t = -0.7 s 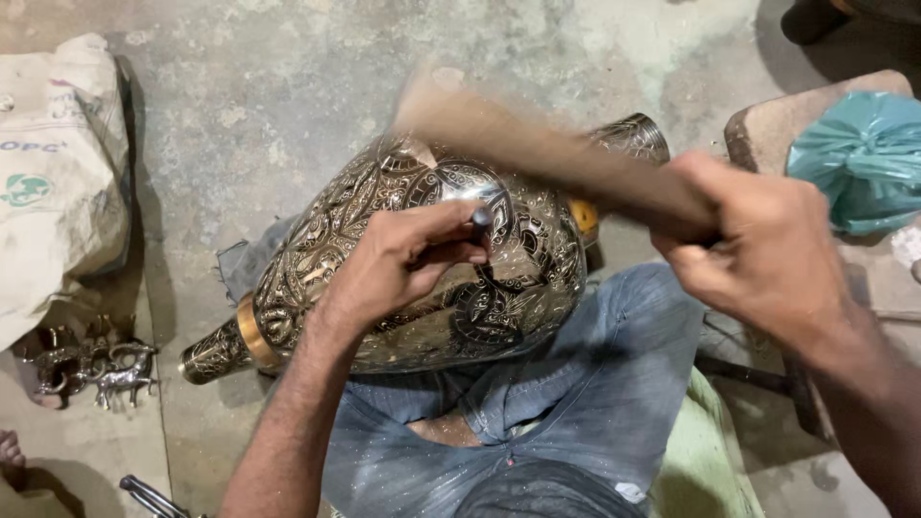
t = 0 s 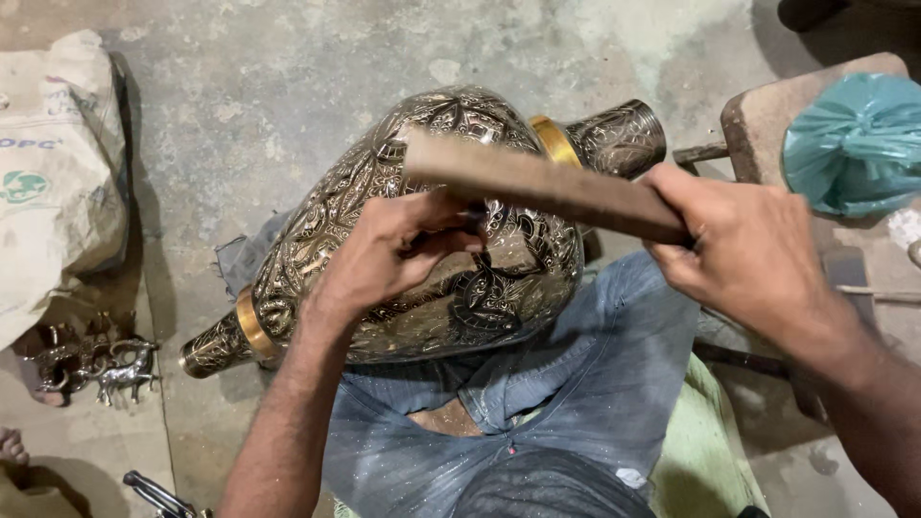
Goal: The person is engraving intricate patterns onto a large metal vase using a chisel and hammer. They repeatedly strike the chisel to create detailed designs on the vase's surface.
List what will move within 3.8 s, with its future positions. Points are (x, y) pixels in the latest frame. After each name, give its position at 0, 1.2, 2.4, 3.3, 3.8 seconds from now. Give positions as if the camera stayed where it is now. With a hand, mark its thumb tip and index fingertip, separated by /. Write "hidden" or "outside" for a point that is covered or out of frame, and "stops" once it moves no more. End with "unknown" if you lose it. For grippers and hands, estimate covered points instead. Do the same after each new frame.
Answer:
wooden striking stick: (554, 187) (666, 208) (719, 180) (634, 226) (638, 234)
small metal chisel: (479, 226) (502, 244) (521, 242) (528, 245) (364, 192)
left hand: (466, 237)/(481, 209) (489, 265)/(506, 240) (493, 260)/(522, 231) (494, 253)/(532, 238) (388, 218)/(376, 190)
right hand: (662, 225)/(662, 205) (674, 280)/(687, 267) (676, 271)/(680, 266) (683, 279)/(685, 261) (688, 305)/(687, 273)

